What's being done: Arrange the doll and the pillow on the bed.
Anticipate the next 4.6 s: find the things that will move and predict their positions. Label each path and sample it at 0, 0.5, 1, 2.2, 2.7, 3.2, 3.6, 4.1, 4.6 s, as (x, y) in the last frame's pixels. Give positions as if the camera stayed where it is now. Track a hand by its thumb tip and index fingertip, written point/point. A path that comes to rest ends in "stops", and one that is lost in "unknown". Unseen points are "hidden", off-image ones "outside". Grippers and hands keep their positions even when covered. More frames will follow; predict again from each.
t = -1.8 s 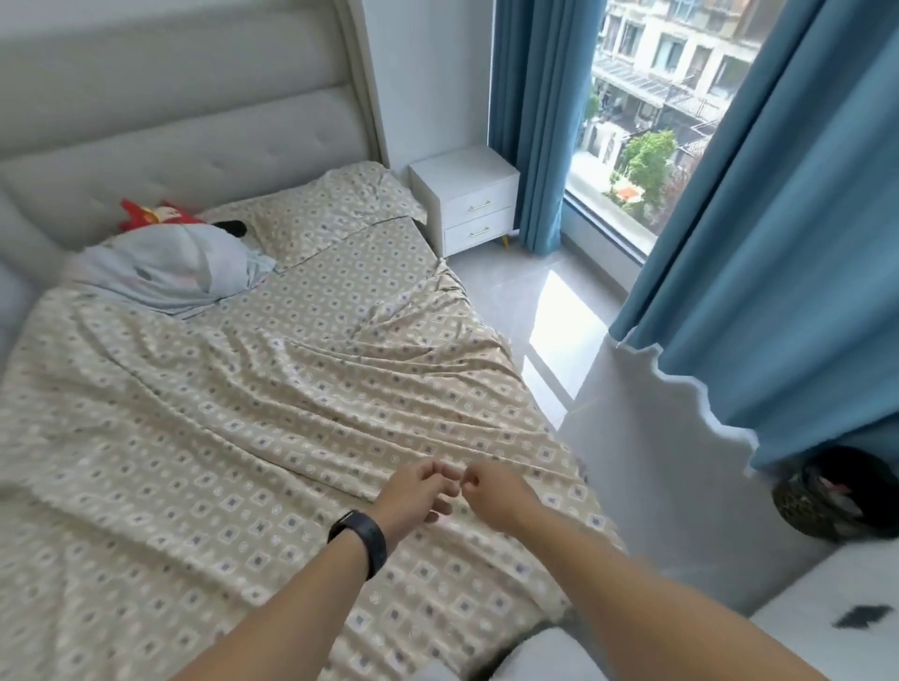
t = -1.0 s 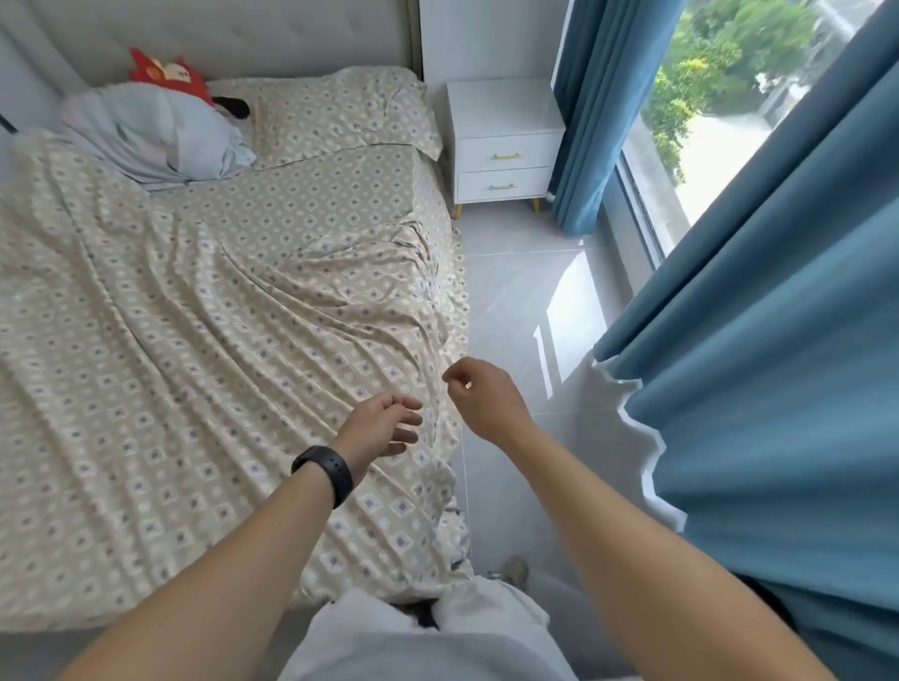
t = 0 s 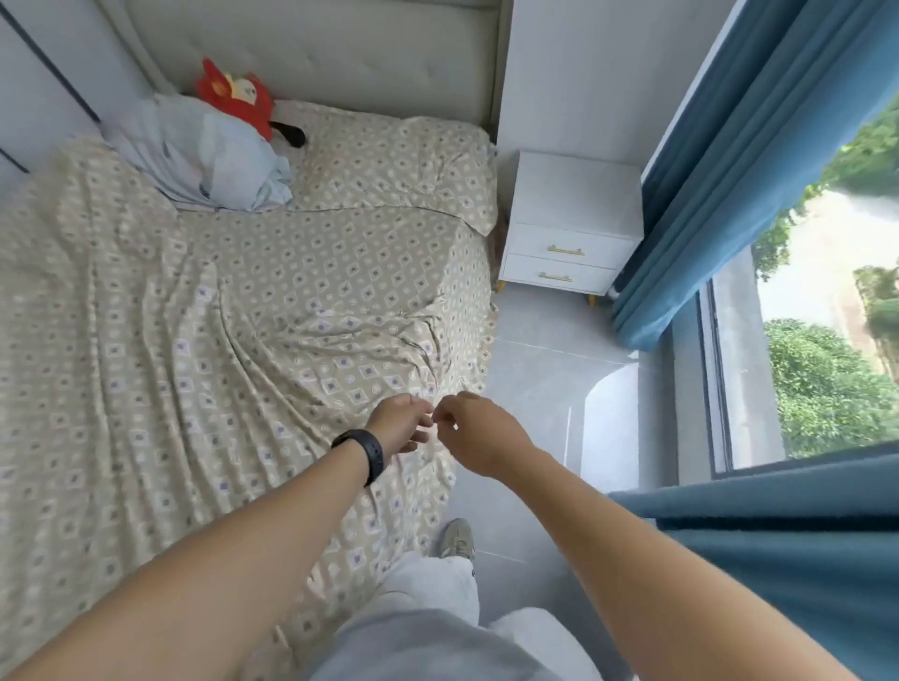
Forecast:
beige diamond-patterned top sheet: (155, 407) (155, 407) (155, 407) (213, 321) (236, 254) (332, 241) (376, 197) (443, 112) (468, 95)
left hand: (426, 409)/(432, 413) (388, 295)/(393, 298) (334, 282)/(344, 280) (371, 318)/(372, 308) (411, 258)/(385, 275) (451, 217)/(455, 216) (455, 162)/(445, 193) (499, 120)/(510, 134) (525, 107)/(525, 101)
right hand: (447, 418)/(437, 420) (434, 273)/(431, 287) (395, 256)/(398, 269) (369, 304)/(376, 314) (384, 271)/(380, 276) (424, 204)/(428, 212) (434, 141)/(434, 142) (486, 128)/(495, 150) (504, 77)/(508, 93)

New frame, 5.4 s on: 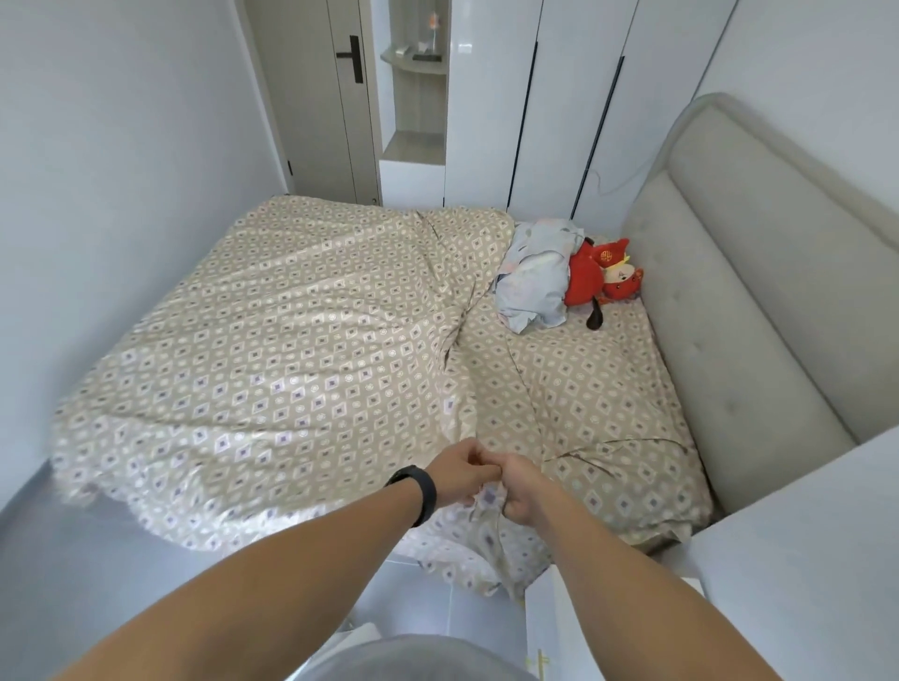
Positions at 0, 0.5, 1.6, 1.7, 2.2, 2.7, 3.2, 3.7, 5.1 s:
beige diamond-patterned top sheet: (316, 337) (320, 342) (337, 342) (337, 338) (352, 340) (341, 345) (358, 335) stops
left hand: (497, 475)/(489, 471) (477, 472)/(471, 464) (509, 473)/(499, 468) (523, 477)/(517, 474) (535, 480)/(530, 477) (499, 515)/(504, 509) (333, 476)/(342, 468) (47, 521)/(62, 514) outside
right hand: (479, 464)/(463, 470) (484, 453)/(486, 457) (561, 385)/(538, 394) (579, 396)/(556, 401) (556, 383)/(529, 384) (553, 454)/(540, 471) (359, 484)/(353, 481) (122, 518)/(114, 530) outside

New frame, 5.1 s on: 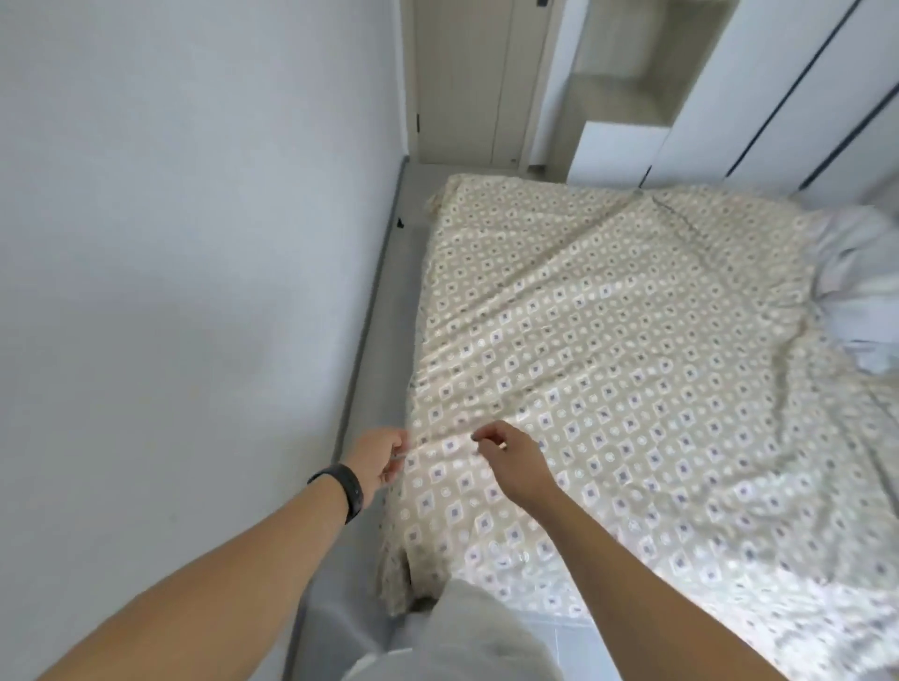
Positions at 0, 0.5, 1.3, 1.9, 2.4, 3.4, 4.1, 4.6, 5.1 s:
beige diamond-patterned top sheet: (632, 365) (632, 365) (632, 365) (632, 365) (632, 365) (632, 365) (558, 186) (524, 193) (525, 180)
left hand: (398, 448)/(412, 444) (519, 332)/(529, 336) (484, 236)/(488, 243) (491, 157)/(491, 162) (503, 97)/(505, 101) (505, 100)/(498, 101) (489, 191)/(489, 199) (494, 214)/(492, 216) (487, 203)/(486, 209)
right hand: (487, 444)/(473, 441) (556, 325)/(549, 317) (520, 227)/(515, 221) (504, 143)/(502, 139) (528, 83)/(527, 80) (495, 106)/(495, 109) (480, 193)/(483, 204) (487, 207)/(490, 215) (471, 198)/(470, 208)

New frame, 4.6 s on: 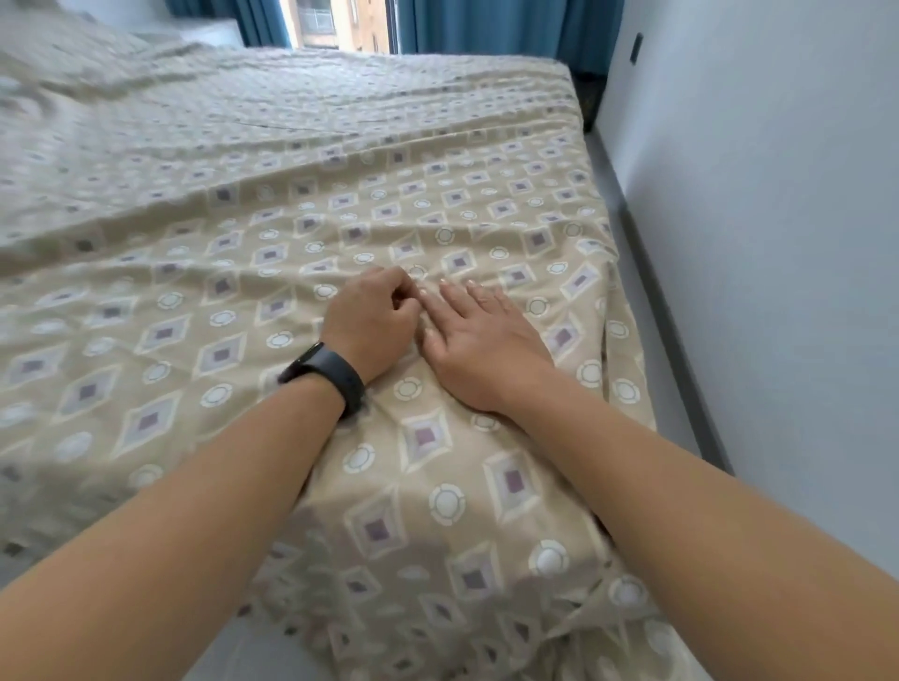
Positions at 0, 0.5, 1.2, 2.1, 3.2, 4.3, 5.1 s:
beige diamond-patterned top sheet: (295, 161) (248, 179) (25, 266) (96, 236) (138, 245) (168, 264) (172, 295)
left hand: (404, 303)/(413, 304) (417, 352)/(429, 323) (424, 610)/(458, 501) (466, 530)/(446, 548) (507, 545)/(510, 524) (533, 551)/(530, 542) (523, 535)/(539, 583)
right hand: (427, 322)/(426, 280) (495, 364)/(499, 318) (569, 585)/(575, 494) (654, 538)/(634, 546) (667, 503)/(656, 513) (686, 503)/(619, 518) (713, 538)/(706, 504)

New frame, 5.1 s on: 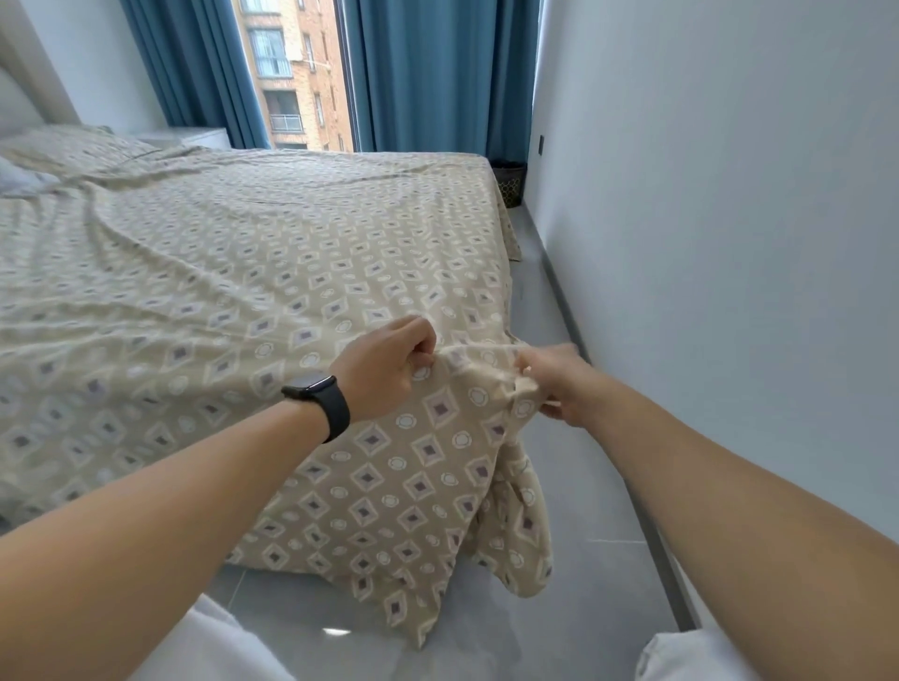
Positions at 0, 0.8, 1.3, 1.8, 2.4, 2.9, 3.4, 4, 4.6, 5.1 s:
beige diamond-patterned top sheet: (267, 246) (275, 245) (271, 252) (241, 254) (226, 250) (226, 253) (249, 250) (274, 247) (274, 242) (271, 240)
left hand: (417, 355)/(419, 359) (434, 372)/(436, 378) (480, 403)/(478, 406) (312, 388)/(315, 376) (240, 384)/(232, 387) (255, 413)/(244, 407) (432, 394)/(426, 380) (431, 377)/(434, 387) (442, 385)/(440, 388) (466, 385)/(455, 381)
right hand: (515, 366)/(524, 365) (499, 430)/(514, 428) (580, 450)/(599, 463) (411, 384)/(417, 377) (395, 386)/(377, 381) (374, 403)/(382, 396) (500, 394)/(512, 385) (528, 388)/(532, 402) (509, 401)/(528, 408) (492, 390)/(508, 373)

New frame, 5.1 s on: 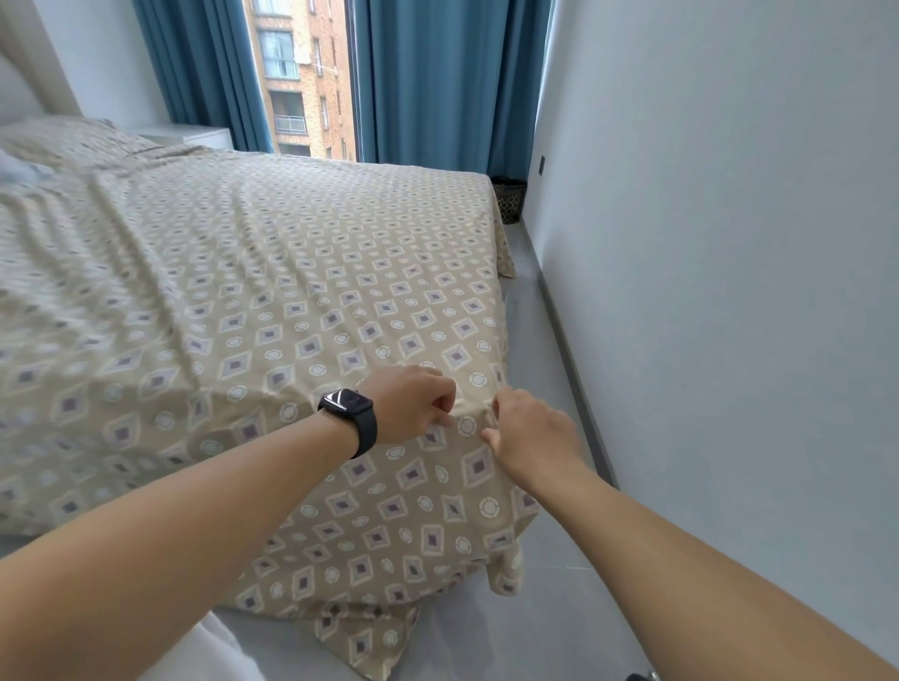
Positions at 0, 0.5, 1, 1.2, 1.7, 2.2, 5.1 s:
beige diamond-patterned top sheet: (267, 260) (260, 264) (267, 274) (256, 278) (260, 278) (265, 268) (149, 307)
left hand: (455, 413)/(444, 408) (431, 410)/(431, 414) (398, 429)/(398, 402) (357, 404)/(352, 403) (341, 404)/(355, 412) (368, 419)/(363, 399) (61, 415)/(71, 419)
right hand: (480, 419)/(497, 403) (504, 434)/(500, 439) (467, 428)/(492, 427) (496, 418)/(500, 425) (491, 428)/(499, 438) (446, 437)/(456, 455) (160, 408)/(155, 398)

